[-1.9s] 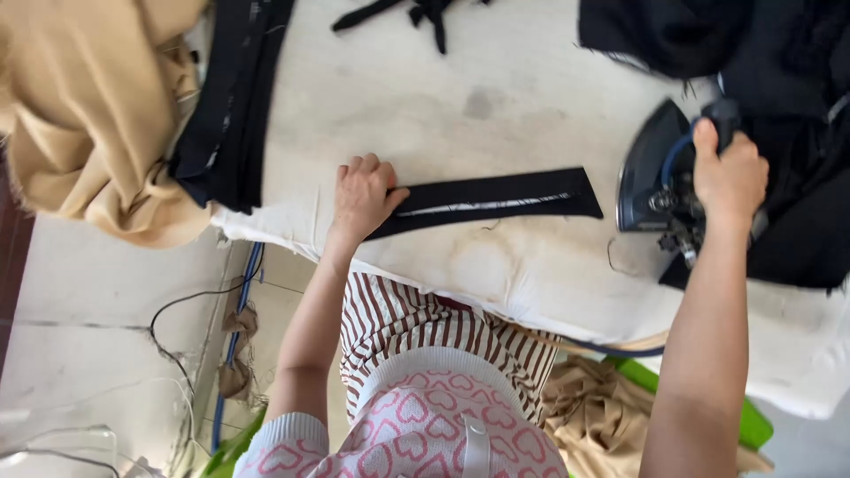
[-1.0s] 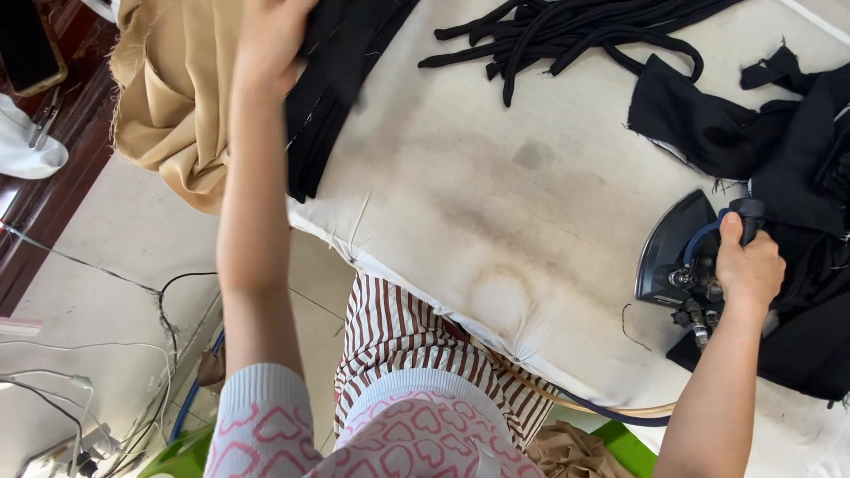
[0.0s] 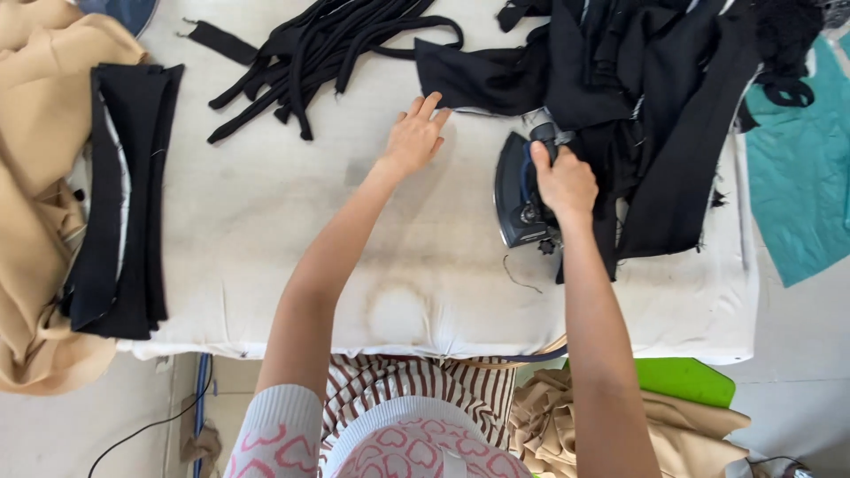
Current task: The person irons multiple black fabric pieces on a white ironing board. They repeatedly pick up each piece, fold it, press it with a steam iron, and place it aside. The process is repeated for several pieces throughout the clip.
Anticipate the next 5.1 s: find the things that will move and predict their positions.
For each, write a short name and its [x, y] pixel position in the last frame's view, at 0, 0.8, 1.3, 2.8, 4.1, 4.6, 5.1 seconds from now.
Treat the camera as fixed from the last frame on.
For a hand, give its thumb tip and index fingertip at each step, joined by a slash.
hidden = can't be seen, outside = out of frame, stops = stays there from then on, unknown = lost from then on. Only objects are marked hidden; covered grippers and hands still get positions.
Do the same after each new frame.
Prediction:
steam iron: [531, 189] [530, 189] [524, 190] [384, 183] [289, 266] [298, 264] [375, 201]
black fabric piece: [485, 77] [430, 150] [384, 204] [347, 216] [293, 216] stops
left hand: [436, 142]/[444, 114] [368, 199]/[368, 202] [360, 282]/[355, 252] [320, 293]/[322, 284] [215, 341]/[215, 332] [194, 343]/[199, 332] [288, 302]/[290, 293]
right hand: [537, 146]/[555, 159] [536, 146]/[554, 161] [538, 156]/[547, 170] [361, 177]/[390, 170] [266, 295]/[299, 264] [273, 286]/[310, 261] [360, 175]/[395, 182]

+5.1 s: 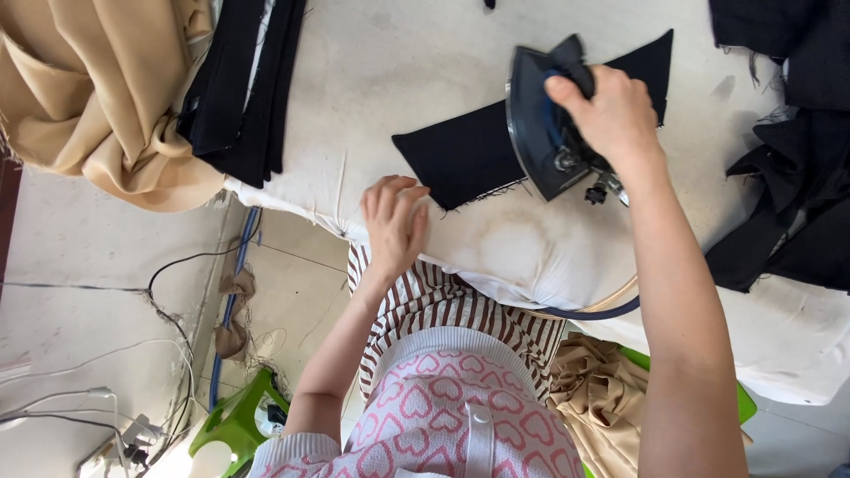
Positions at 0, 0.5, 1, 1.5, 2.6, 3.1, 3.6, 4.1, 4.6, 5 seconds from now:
steam iron: [555, 119] [693, 123] [667, 98] [730, 135] [752, 164] stops
black fabric piece: [505, 139] [566, 117] [585, 119] [576, 131] [568, 163] [526, 169] [558, 209] [530, 186] [539, 208] [530, 208]
left hand: [419, 203]/[424, 194] [447, 202]/[448, 195] [446, 198]/[449, 195] [442, 218]/[445, 204] [424, 209]/[425, 212] [434, 235]/[428, 216] [407, 160]/[413, 157] [492, 160]/[512, 131] [510, 196]/[513, 195] [524, 220]/[533, 194]
right hand: [551, 79]/[576, 101] [741, 70]/[737, 108] [704, 30]/[717, 70] [798, 75]/[780, 116] [646, 171]/[670, 133] [602, 162]/[600, 159] [641, 172]/[640, 164] [582, 164]/[581, 152] [606, 197]/[599, 201] [610, 217]/[598, 209]

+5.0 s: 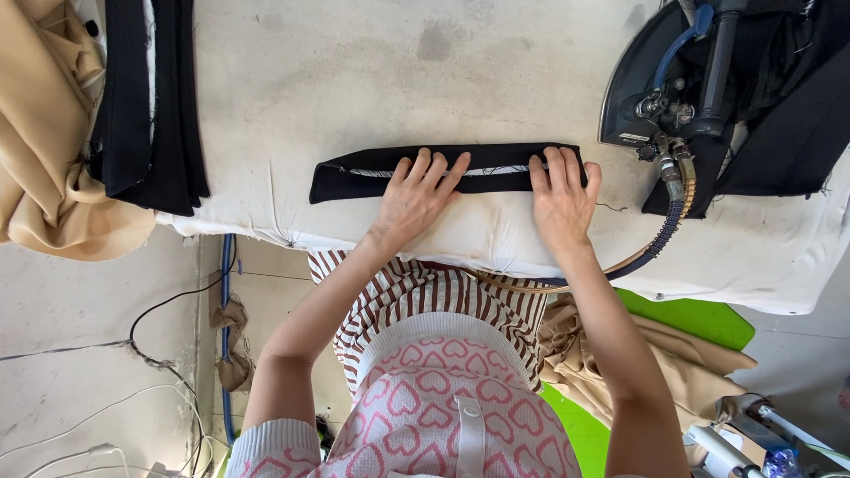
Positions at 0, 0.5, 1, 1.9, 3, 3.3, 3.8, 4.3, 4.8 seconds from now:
steam iron: [661, 80] [661, 80] [661, 80] [665, 78] [579, 165] [579, 165] [581, 165] [585, 161] [513, 155]
black fabric piece: [452, 171] [450, 170] [447, 171] [449, 169] [454, 164] [431, 159] [432, 164] [435, 165] [421, 161]
left hand: [459, 186]/[461, 158] [476, 184]/[479, 156] [502, 187]/[503, 151] [525, 199]/[536, 145] [440, 178]/[441, 159] [342, 133]/[351, 123] [324, 137]/[332, 151] [313, 161]/[329, 155] [297, 158]/[326, 155]
right hand: [546, 166]/[533, 160] [547, 181]/[534, 159] [546, 185]/[536, 160] [706, 21]/[737, 16] [579, 152]/[606, 149] [587, 154]/[613, 146] [588, 153]/[616, 146] [598, 160]/[620, 152] [502, 166]/[527, 147]

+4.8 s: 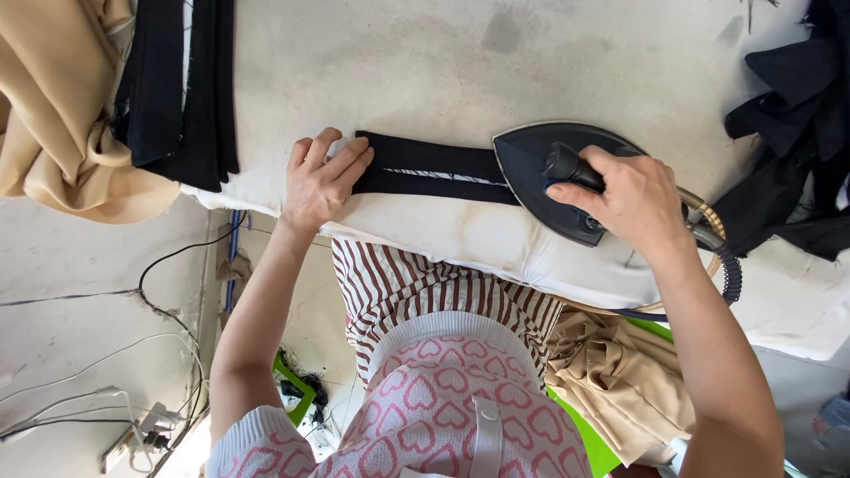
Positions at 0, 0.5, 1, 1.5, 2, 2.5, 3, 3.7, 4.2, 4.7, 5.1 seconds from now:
steam iron: [568, 177] [484, 168] [401, 155] [400, 150] [398, 151] [399, 152] [460, 174] [534, 187] [673, 184] [713, 126] [708, 123]
black fabric piece: [471, 173] [395, 164] [468, 184] [468, 184] [468, 184] [468, 184] [468, 184] [468, 184] [508, 182] [511, 181] [517, 180]
left hand: [341, 156]/[370, 153] [334, 153]/[356, 161] [199, 221]/[239, 217] [214, 215]/[246, 217] [233, 223]/[265, 227] [259, 234]/[282, 236] [277, 235]/[300, 237] [332, 217]/[359, 219] [355, 188]/[371, 176] [412, 158]/[399, 154] [446, 129]/[438, 136]
right hand: [556, 189]/[585, 170] [460, 190]/[493, 166] [363, 181]/[403, 150] [361, 171]/[406, 152] [355, 158]/[402, 148] [347, 154]/[393, 138] [427, 168]/[470, 156] [521, 170]/[555, 178] [699, 142]/[717, 165] [768, 54]/[763, 98] [766, 57]/[773, 82]

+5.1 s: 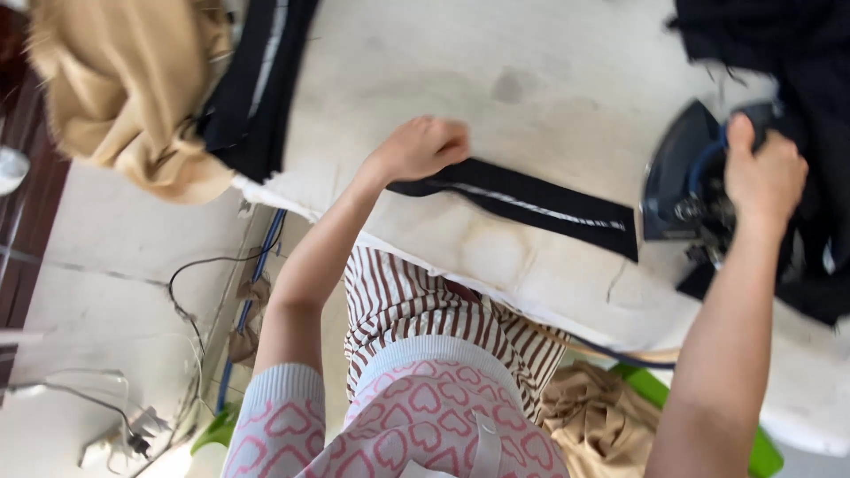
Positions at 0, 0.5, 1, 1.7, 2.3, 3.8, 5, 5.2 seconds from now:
black fabric piece: [518, 199] [215, 46] [252, 51] [269, 14] [250, 42] stops
black fabric piece: hidden hidden hidden hidden hidden [554, 117] [520, 117] [519, 127]
left hand: [459, 145]/[451, 151] [203, 11]/[188, 37] [232, 67]/[219, 60] [348, 56]/outside [725, 124]/[755, 105] [479, 203]/[473, 135] [432, 144]/[417, 124] [413, 167]/[396, 133]
right hand: [741, 119]/[754, 145] [749, 118]/[741, 152] [751, 117]/[742, 155] [744, 118]/[745, 150] [750, 125]/[741, 150] [736, 122]/[734, 164] [736, 122]/[737, 151] [742, 123]/[747, 150]

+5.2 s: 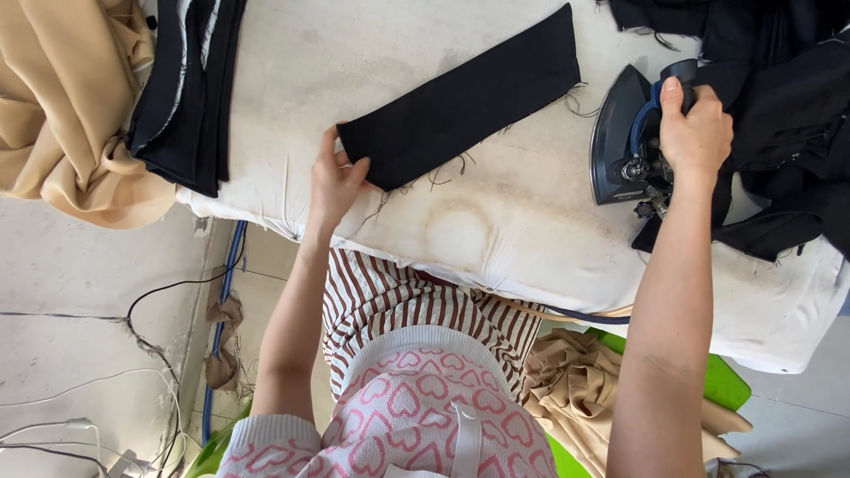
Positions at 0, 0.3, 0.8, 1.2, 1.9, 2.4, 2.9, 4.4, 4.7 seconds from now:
steam iron: [635, 135] [635, 136] [495, 99] [567, 59] [371, 150] [498, 156] [652, 157] stops
black fabric piece: [465, 104] [461, 104] [437, 111] [441, 98] [448, 85] [439, 106] [474, 108] [438, 179] [442, 177]
left hand: [366, 157]/[344, 125] [347, 156]/[328, 127] [368, 171]/[342, 140] [365, 165]/[341, 137] [275, 192]/[278, 183] [359, 190]/[362, 166] [366, 162]/[375, 154] [333, 174]/[335, 148] [407, 160]/[419, 140]
right hand: [674, 78]/[682, 104] [664, 97]/[670, 132] [485, 62]/[512, 71] outside/[592, 21] [332, 162]/[356, 137] [493, 124]/[525, 126] [661, 117]/[732, 85] [534, 166]/[534, 162] [534, 166]/[534, 160]

